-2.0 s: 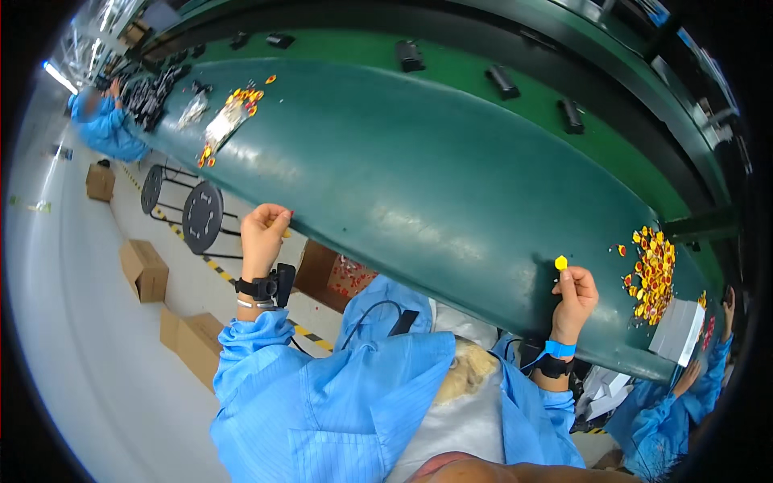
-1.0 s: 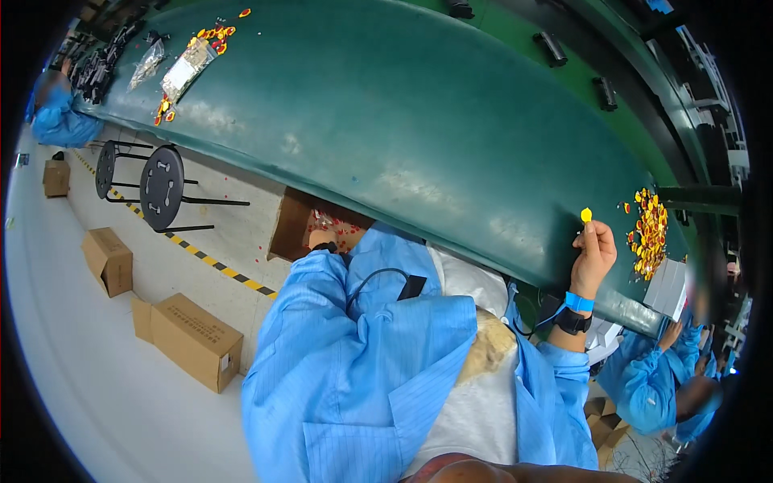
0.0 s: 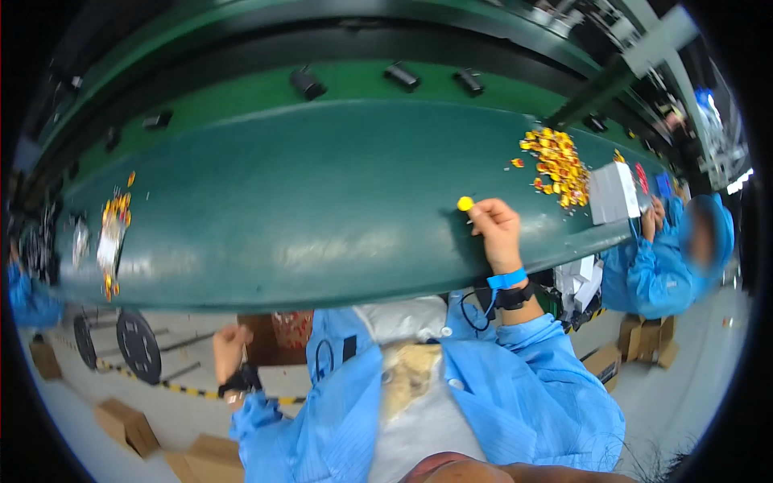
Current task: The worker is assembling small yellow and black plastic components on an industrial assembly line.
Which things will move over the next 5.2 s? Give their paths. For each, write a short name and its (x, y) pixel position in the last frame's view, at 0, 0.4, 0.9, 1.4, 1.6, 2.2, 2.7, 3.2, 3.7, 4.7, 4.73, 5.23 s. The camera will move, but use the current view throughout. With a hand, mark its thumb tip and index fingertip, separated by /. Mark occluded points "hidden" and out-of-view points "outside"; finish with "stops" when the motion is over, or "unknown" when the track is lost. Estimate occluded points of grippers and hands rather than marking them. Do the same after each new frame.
yellow hexagonal wired piece: (465, 204) (460, 213) (454, 218) (462, 213) (476, 218) (434, 248) (428, 245) (426, 249) (427, 250) (426, 249) (427, 249) (439, 244)
black plastic housing: (402, 77) (402, 77) (422, 86) (426, 149) (413, 206) (423, 236) (426, 235) (425, 236) (430, 235) (438, 232) (440, 230) (453, 226)
left hand: (247, 332)/(242, 332) (287, 178)/(293, 181) (417, 70)/(415, 79) (416, 133)/(416, 147) (407, 199)/(403, 212) (415, 252)/(417, 247) (421, 257)/(420, 248) (420, 258)/(418, 254) (420, 258)/(415, 258) (422, 244)/(417, 255) (421, 244)/(418, 254) (430, 241)/(428, 253)
right hand: (473, 209)/(472, 210) (467, 219)/(466, 220) (463, 224)/(463, 226) (472, 219)/(470, 221) (483, 222)/(482, 225) (448, 252)/(448, 257) (441, 247)/(442, 254) (439, 249)/(444, 258) (438, 252)/(446, 262) (430, 254)/(444, 265) (430, 253)/(444, 264) (436, 246)/(454, 257)

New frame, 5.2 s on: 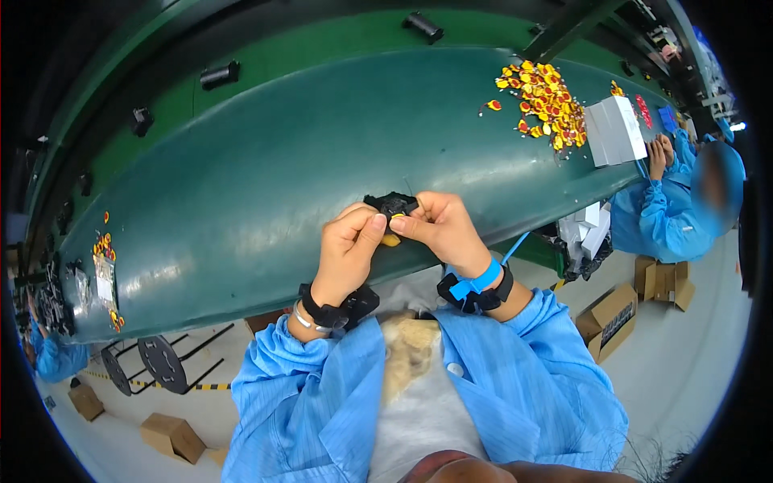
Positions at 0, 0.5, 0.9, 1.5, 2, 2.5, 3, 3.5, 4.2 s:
yellow hexagonal wired piece: (397, 219) (394, 216) (496, 82) (398, 12) hidden hidden hidden hidden hidden
black plastic housing: (393, 206) (403, 217) (504, 62) outside (388, 1) stops
yellow hexagonal wired piece: (494, 105) (494, 105) (494, 105) (494, 105) (494, 105) (489, 105) (463, 121) (359, 163) (373, 170)
left hand: (384, 217)/(387, 229) (373, 217)/(379, 210) (362, 161)/(367, 164) (376, 173)/(377, 176) (377, 174)/(379, 178) (362, 166)/(366, 171) (365, 172)/(369, 174) (364, 166)/(365, 159) (366, 177)/(366, 165)
right hand: (394, 221)/(418, 230) (412, 216)/(411, 223) (512, 93)/(508, 98) (410, 21)/(409, 25) (480, 61)/(479, 63) (490, 115)/(494, 103) (462, 122)/(468, 127) (375, 162)/(369, 169) (389, 156)/(387, 166)

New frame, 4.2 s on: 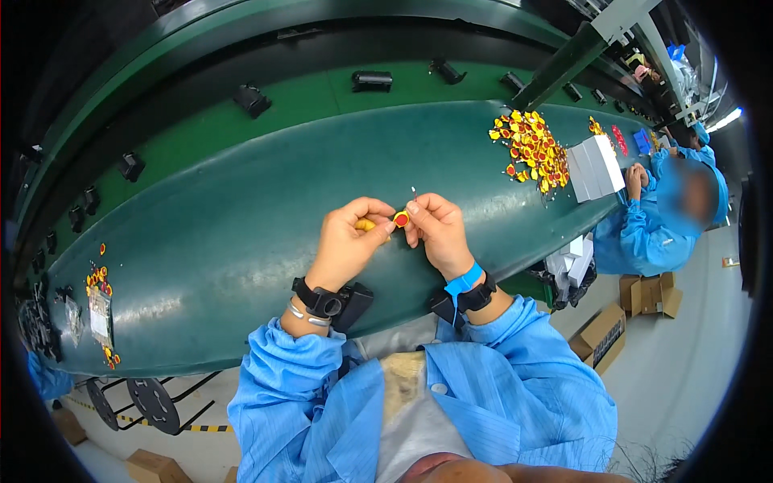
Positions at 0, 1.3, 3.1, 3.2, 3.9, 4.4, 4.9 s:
yellow hexagonal wired piece: (401, 219) (394, 226) (404, 213) (411, 208) (400, 244) (468, 224) (481, 216)
red backing film: (401, 221) (397, 227) (401, 212) (407, 208) (361, 295) (331, 351) hidden
left hand: (390, 225)/(389, 213) (386, 227)/(382, 227) (387, 228)/(385, 228) (387, 224)/(386, 223) (381, 240)/(382, 243) (324, 353)/(322, 354) (281, 358)/(274, 353)
right hand: (412, 205)/(409, 215) (406, 210)/(404, 215) (414, 203)/(410, 208) (423, 201)/(417, 203) (409, 248)/(403, 239) (472, 221)/(465, 215) (488, 213)/(480, 208)

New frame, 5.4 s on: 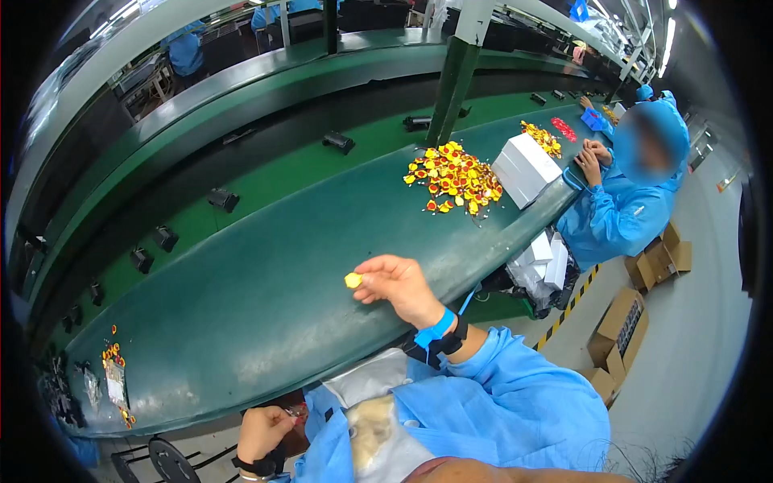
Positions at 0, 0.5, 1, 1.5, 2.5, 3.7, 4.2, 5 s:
yellow hexagonal wired piece: (353, 280) (337, 320) (412, 244) (405, 253) (362, 303) (368, 308) (365, 308) (364, 298)
black plastic housing: (338, 142) (338, 142) (338, 142) (365, 118) (345, 293) (344, 289) (345, 290) (354, 288)
red backing film: hidden hidden (334, 186) (372, 134) (358, 327) (366, 325) (366, 323) (346, 310)
left hand: (289, 420)/(285, 417) (339, 328)/(334, 313) (335, 185)/(334, 181) (371, 134)/(369, 137) (355, 322)/(349, 320) (365, 320)/(357, 318) (366, 319)/(357, 320) (348, 303)/(345, 296)
right hand: (366, 278)/(359, 272) (348, 314)/(344, 312) (419, 248)/(419, 253) (415, 255)/(417, 257) (376, 298)/(378, 302) (378, 303)/(384, 307) (372, 305)/(376, 292) (366, 291)/(365, 289)

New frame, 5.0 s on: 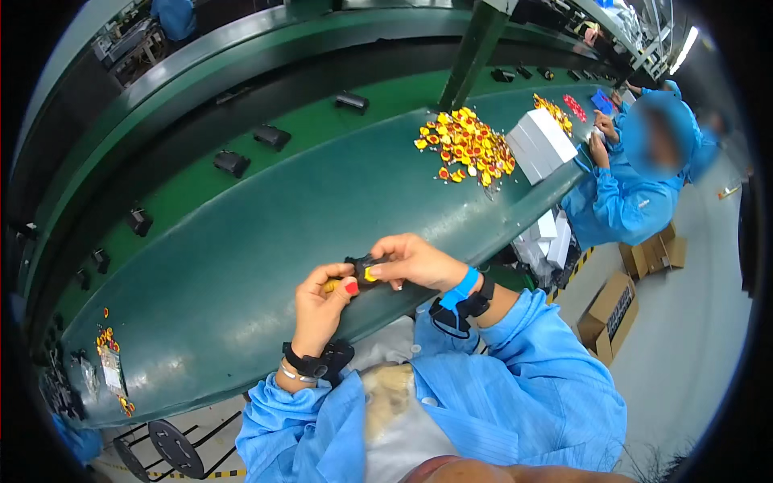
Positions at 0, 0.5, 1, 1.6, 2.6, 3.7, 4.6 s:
yellow hexagonal wired piece: (371, 274) (413, 95) hidden hidden hidden hidden hidden
black plastic housing: (366, 269) (415, 91) (397, 89) (397, 89) hidden hidden hidden
yellow hexagonal wired piece: hidden hidden hidden hidden hidden (451, 179) (359, 301)
red backing film: (351, 287) (318, 245) (321, 243) (333, 247) hidden hidden hidden
left hand: (354, 279)/(350, 271) (312, 241)/(317, 236) (318, 239)/(323, 236) (325, 248)/(327, 246) (282, 394)/(277, 397) (276, 391)/(273, 389) (350, 308)/(348, 304)
right hand: (373, 267)/(372, 264) (416, 106)/(418, 97) (367, 169)/(361, 162) (337, 246)/(339, 241) (457, 177)/(458, 167) (459, 172)/(458, 176) (375, 281)/(367, 285)

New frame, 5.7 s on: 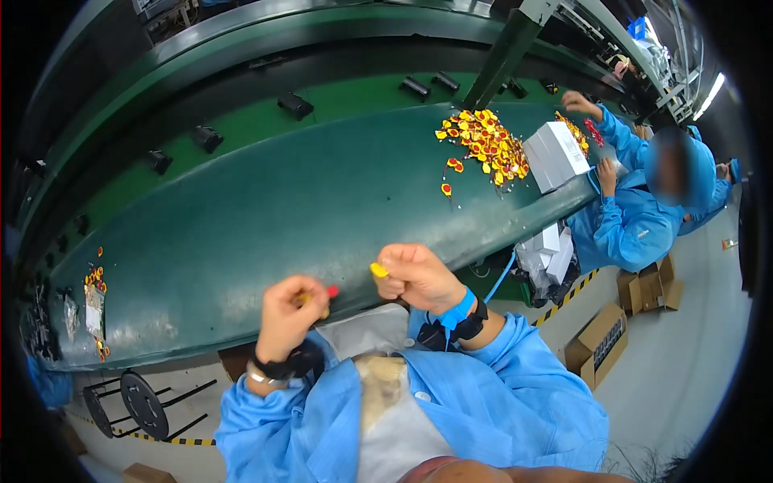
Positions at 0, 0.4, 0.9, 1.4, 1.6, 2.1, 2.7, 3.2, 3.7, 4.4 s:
yellow hexagonal wired piece: (379, 269) (403, 224) (427, 224) (415, 208) (419, 200) (398, 214) (401, 212) (421, 208) (377, 253) (374, 257)
black plastic housing: (295, 105) (295, 105) (295, 105) (295, 105) (295, 105) (295, 105) (385, 111) (359, 233) (374, 246) (371, 246)
left hand: (324, 296)/(325, 296) (250, 362)/(249, 363) (267, 353)/(260, 349) (237, 371)/(237, 372) (228, 324)/(230, 320) (339, 87)/(336, 96) (365, 118)/(365, 122) (350, 247)/(349, 246) (368, 262)/(365, 259) (371, 265)/(364, 266)
right hand: (384, 256)/(385, 270) (414, 216)/(412, 230) (436, 219)/(434, 232) (428, 203)/(427, 214) (428, 197)/(429, 211) (409, 213)/(410, 220) (409, 212)/(412, 222) (431, 204)/(429, 219) (388, 247)/(391, 260) (384, 254)/(391, 256)

